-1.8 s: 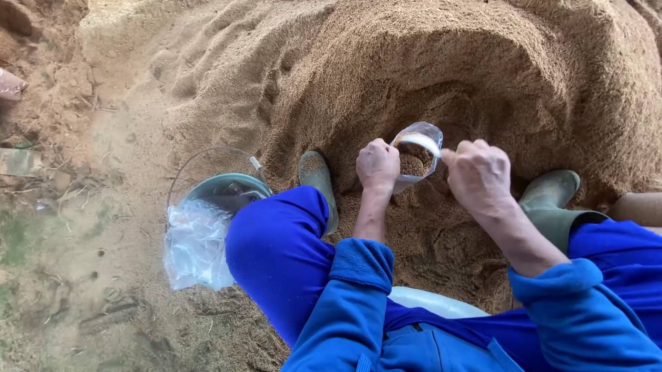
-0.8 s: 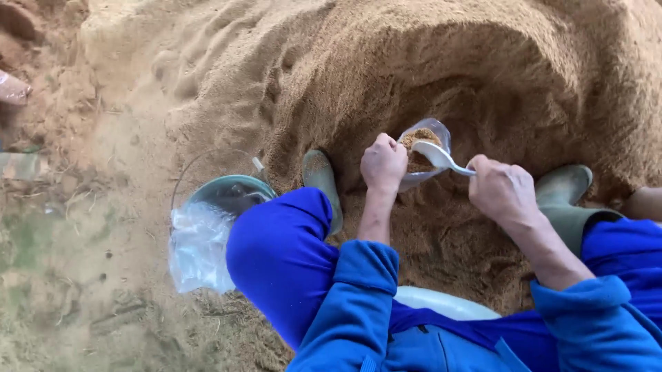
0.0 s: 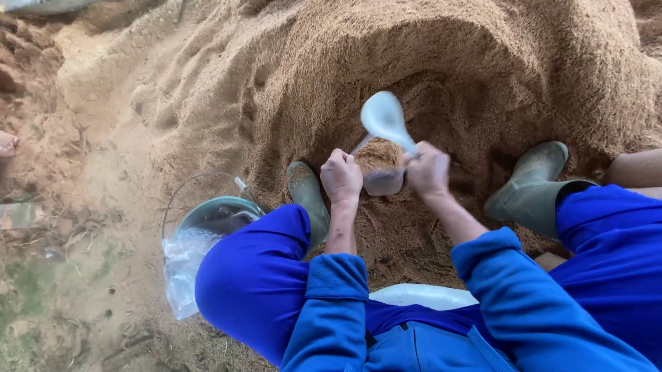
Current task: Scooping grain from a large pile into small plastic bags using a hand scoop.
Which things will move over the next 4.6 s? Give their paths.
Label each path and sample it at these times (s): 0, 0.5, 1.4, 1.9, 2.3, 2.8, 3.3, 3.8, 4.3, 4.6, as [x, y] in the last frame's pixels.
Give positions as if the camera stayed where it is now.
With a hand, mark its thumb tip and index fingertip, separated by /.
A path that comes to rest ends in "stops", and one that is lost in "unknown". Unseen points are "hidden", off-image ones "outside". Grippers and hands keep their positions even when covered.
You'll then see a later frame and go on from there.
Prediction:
white plastic scoop: [387, 120] [391, 130] [401, 119] [394, 117] [398, 127] [411, 89] [566, 112] outside outside outside
clear plastic bag: [380, 164] [390, 167] [399, 162] [390, 164] [391, 167] [406, 150] [600, 74] outside outside outside
left hand: [348, 158]/[349, 164] [368, 160]/[360, 158] [371, 153]/[370, 157] [359, 154]/[359, 160] [371, 167]/[363, 170] [370, 142]/[363, 146] outside/[575, 36] outside/[660, 193] outside outside
right hand: [405, 152]/[408, 156] [417, 159]/[421, 164] [427, 150]/[433, 154] [417, 151]/[423, 158] [419, 159]/[425, 161] [447, 133]/[445, 136] [656, 102]/[654, 100] outside outside outside

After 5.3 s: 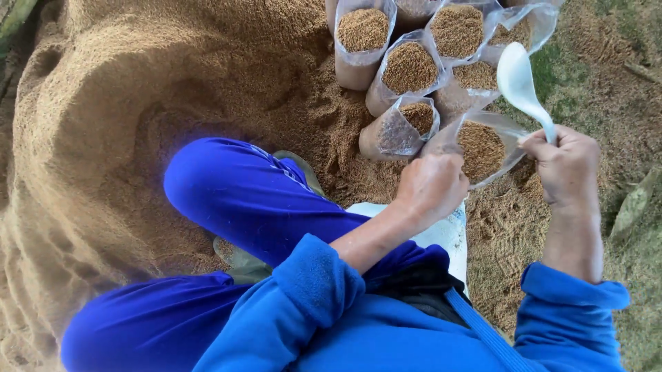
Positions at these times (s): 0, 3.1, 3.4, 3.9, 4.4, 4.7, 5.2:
white plastic scoop: [521, 87] hidden hidden hidden hidden [101, 163] [80, 185]
clear plastic bag: hidden hidden hidden outside outside outside [107, 242]
left hand: [457, 176]/[456, 183] [175, 349]/[177, 339] [170, 356]/[168, 350] outside outside outside [113, 257]/[125, 269]

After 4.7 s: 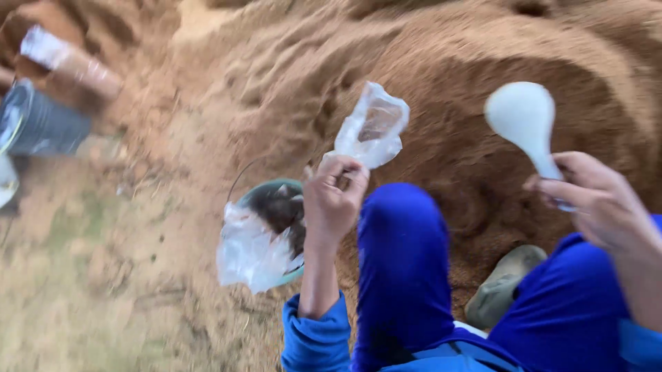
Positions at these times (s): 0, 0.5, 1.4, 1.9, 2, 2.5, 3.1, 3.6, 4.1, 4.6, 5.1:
white plastic scoop: [525, 126] [517, 128] [536, 161] [530, 171] [534, 172] [556, 167] [546, 190] [533, 176] [552, 159] [531, 189] [516, 197]
clear plastic bag: [370, 129] [482, 179] [487, 204] [492, 211] [495, 215] [488, 210] [501, 200] [505, 181] [500, 184] [503, 199] [515, 200]
left hand: [362, 172]/[362, 174] [509, 211]/[478, 215] [448, 195]/[451, 192] [463, 190]/[466, 189] [470, 192]/[473, 191] [470, 189]/[461, 195] [474, 185]/[469, 165] [474, 178]/[482, 168] [478, 182]/[474, 169] [491, 185]/[488, 172] [500, 188]/[505, 169]
right hand: [542, 187]/[539, 167] [523, 178]/[526, 170] [522, 215]/[521, 213] [530, 216]/[531, 213] [530, 217]/[532, 216] [555, 192]/[549, 198] [555, 208]/[551, 212] [535, 177]/[534, 178] [568, 184]/[565, 182] [567, 213]/[560, 213] [521, 204]/[518, 210]

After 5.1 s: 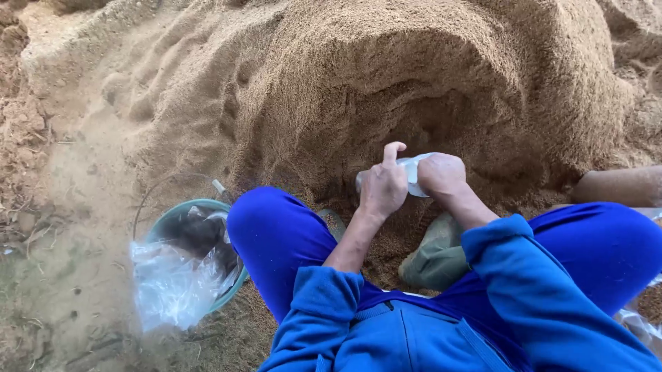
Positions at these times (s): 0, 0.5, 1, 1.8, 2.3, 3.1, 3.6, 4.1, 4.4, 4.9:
white plastic scoop: [415, 168] [405, 178] [416, 176] [433, 164] [427, 146] [454, 131] [455, 116] [457, 175] [452, 166] [451, 140]
clear plastic bag: [410, 174] [409, 174] [412, 181] [418, 163] [410, 162] [414, 160] [409, 158] stops
left hand: [395, 166]/[397, 145] [383, 172]/[385, 164] [386, 167]/[383, 177] [380, 158]/[381, 153] [384, 158]/[391, 153] [400, 160]/[395, 132] [392, 161]/[387, 136] [392, 162]/[385, 136] [391, 161]/[383, 135] [390, 157]/[378, 130]
right hand: [423, 172]/[423, 177] [423, 177]/[424, 179] [450, 175]/[447, 177] [443, 173]/[441, 172] [435, 156]/[435, 153] [485, 157]/[477, 146] [484, 146]/[482, 141] [469, 189]/[466, 197] [460, 171]/[462, 176] [457, 147]/[458, 142]

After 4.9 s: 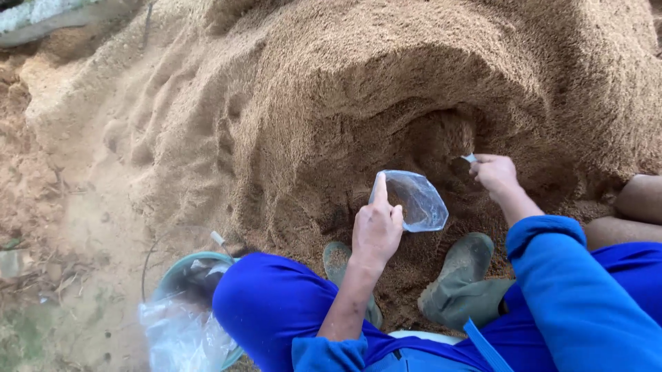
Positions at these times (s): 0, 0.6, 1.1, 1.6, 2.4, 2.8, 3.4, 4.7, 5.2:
white plastic scoop: [465, 156] [465, 157] [432, 175] [447, 196] [421, 176] [426, 153] [398, 185] [433, 168] [435, 158]
clear plastic bag: [413, 202] [414, 201] [412, 203] [386, 206] [377, 186] [377, 190] [384, 202] [379, 202] [385, 206]
left hand: [392, 206]/[377, 175] [398, 206]/[380, 167] [395, 208]/[379, 172] [365, 220]/[352, 186] [370, 214]/[357, 182] [373, 215]/[354, 182] [384, 221]/[361, 183] [368, 216]/[361, 202] [371, 217]/[362, 194]
right hand: [473, 165]/[474, 158] [504, 182]/[492, 172] [479, 197]/[468, 195] [477, 209]/[471, 209] [425, 183]/[426, 178] [449, 172]/[447, 165] [435, 202]/[437, 208] [438, 173]/[439, 173] [456, 179]/[454, 172]

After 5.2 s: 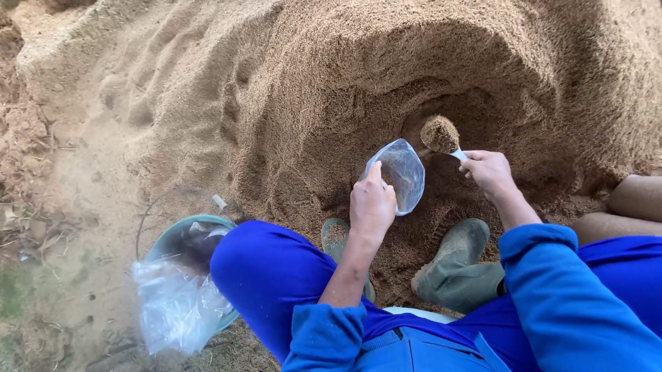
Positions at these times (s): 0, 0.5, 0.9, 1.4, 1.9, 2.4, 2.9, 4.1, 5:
white plastic scoop: [445, 141] [441, 152] [427, 154] [421, 215] [426, 178] [414, 163] [435, 146] [455, 140] [430, 140]
clear plastic bag: [398, 177] [404, 182] [402, 186] [385, 185] [388, 185] [395, 182] [401, 187] [401, 192] [399, 185]
left hand: [383, 186]/[376, 164] [394, 189]/[384, 156] [384, 194]/[375, 162] [355, 195]/[350, 168] [362, 198]/[353, 168] [371, 198]/[361, 167] [377, 197]/[370, 163] stops
right hand: [464, 163]/[461, 156] [472, 181]/[467, 170] [461, 180]/[458, 180] [444, 222]/[444, 231] [438, 181]/[433, 181] [419, 167]/[419, 163] [458, 161]/[458, 156] [475, 166]/[472, 164] [440, 156]/[441, 152]

